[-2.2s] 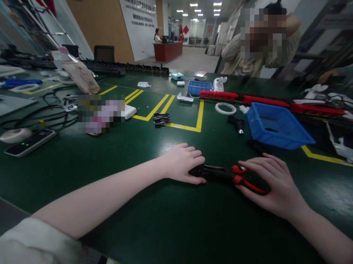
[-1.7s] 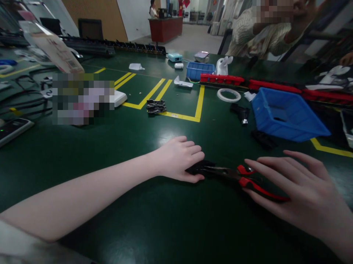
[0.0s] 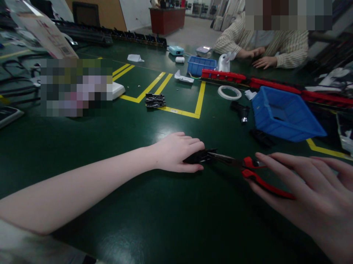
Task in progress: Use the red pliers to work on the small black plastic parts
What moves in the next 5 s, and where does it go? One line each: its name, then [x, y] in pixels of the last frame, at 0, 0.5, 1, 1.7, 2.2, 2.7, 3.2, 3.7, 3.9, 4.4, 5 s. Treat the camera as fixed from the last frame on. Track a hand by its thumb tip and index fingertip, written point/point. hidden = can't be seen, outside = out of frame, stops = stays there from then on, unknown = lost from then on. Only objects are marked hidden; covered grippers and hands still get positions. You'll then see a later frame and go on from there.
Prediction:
red and black needle-nose pliers: [248, 168] [254, 166] [246, 160] [236, 157] [234, 151] [234, 151] [234, 151] [234, 151] [234, 151] [242, 154] [229, 178]
small black plastic part: [200, 157] [206, 147] [207, 153] [181, 139] [187, 144] [196, 157] [195, 158] [196, 156] [197, 153] [198, 156] [195, 165]
left hand: [202, 169]/[199, 155] [198, 149]/[206, 141] [198, 150]/[204, 149] [181, 155]/[167, 143] [192, 157]/[195, 129] [203, 175]/[211, 142] [197, 171]/[202, 139] [191, 165]/[209, 138] [189, 158]/[208, 138] [196, 172]/[210, 145] [192, 189]/[206, 157]
right hand: [257, 177]/[261, 152] [260, 174]/[276, 152] [251, 169]/[260, 148] [238, 168]/[241, 149] [213, 173]/[209, 174] [211, 152]/[205, 151] [215, 154]/[210, 154] [225, 153]/[214, 147] [241, 165]/[242, 148] [243, 169]/[248, 153] [233, 189]/[232, 168]

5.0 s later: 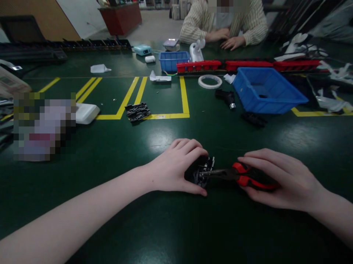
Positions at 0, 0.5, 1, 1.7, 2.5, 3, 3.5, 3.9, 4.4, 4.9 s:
red and black needle-nose pliers: [241, 175] [237, 175] [239, 176] [238, 175] [240, 176] [242, 175] [250, 149] [255, 147] [251, 145] [272, 148]
small black plastic part: [202, 169] [199, 168] [199, 170] [198, 169] [198, 169] [197, 170] [196, 166] [197, 169] [194, 164] [193, 167]
left hand: [207, 197]/[209, 157] [209, 197]/[211, 153] [209, 195]/[211, 154] [211, 194]/[208, 151] [214, 196]/[207, 152] [211, 190]/[205, 162] [209, 189]/[214, 152] [208, 191]/[219, 155] [205, 188]/[210, 151] [202, 190]/[213, 149]
right hand: [245, 181]/[238, 161] [245, 181]/[235, 163] [239, 185]/[235, 166] [237, 185]/[235, 166] [239, 186]/[234, 167] [239, 183]/[235, 165] [245, 158]/[243, 140] [246, 155]/[243, 133] [253, 156]/[255, 132] [263, 148]/[331, 86]

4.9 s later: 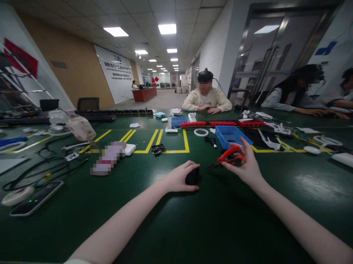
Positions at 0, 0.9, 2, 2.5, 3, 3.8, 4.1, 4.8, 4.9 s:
red and black needle-nose pliers: [222, 160] [224, 172] [224, 174] [225, 176] [230, 173] [223, 177] stops
small black plastic part: [192, 177] [199, 179] [204, 187] [205, 190] stops
left hand: [198, 191]/[202, 166] [202, 190]/[205, 174] [211, 197]/[204, 186] [211, 198]/[208, 184] [213, 196]/[204, 188] [214, 194]/[202, 189] [213, 194]/[202, 190] [214, 197]/[202, 190] [213, 197]/[202, 190]
right hand: [223, 163]/[238, 138] [228, 162]/[232, 157] [230, 166]/[233, 163] [232, 166]/[234, 161] [237, 162]/[239, 158] [229, 165]/[232, 163] [229, 169]/[232, 163] stops

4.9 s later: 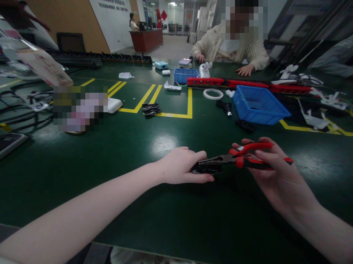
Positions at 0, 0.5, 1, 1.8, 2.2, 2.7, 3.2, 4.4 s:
left hand: [214, 182]/[200, 168] [215, 180]/[201, 169] [214, 180]/[200, 169] [215, 174]/[200, 167] [215, 177]/[200, 166] [212, 176]/[201, 163] [213, 180]/[199, 167] [213, 185]/[200, 170]

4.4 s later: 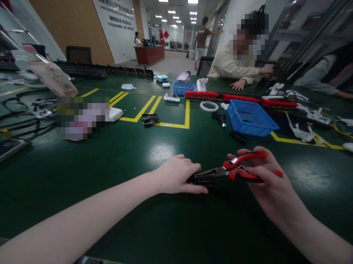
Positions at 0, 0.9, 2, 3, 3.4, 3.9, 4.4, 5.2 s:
red and black needle-nose pliers: [231, 170] [235, 151] [216, 152] [218, 154] [226, 154] [224, 161] [220, 164] [221, 163]
small black plastic part: [201, 181] [187, 168] [194, 171] [192, 181] [193, 179] [192, 174] [192, 172] [197, 177]
left hand: [207, 194]/[195, 179] [192, 180]/[185, 167] [189, 171]/[195, 163] [198, 173]/[198, 169] [199, 205]/[200, 163] [199, 193]/[197, 162] [200, 190]/[198, 161] [203, 196]/[203, 165]
right hand: [246, 161]/[253, 151] [253, 143]/[257, 139] [228, 159]/[226, 140] [217, 161]/[219, 152] [222, 158]/[224, 150] [217, 167]/[218, 156] [214, 174]/[217, 160] [214, 171]/[219, 163]

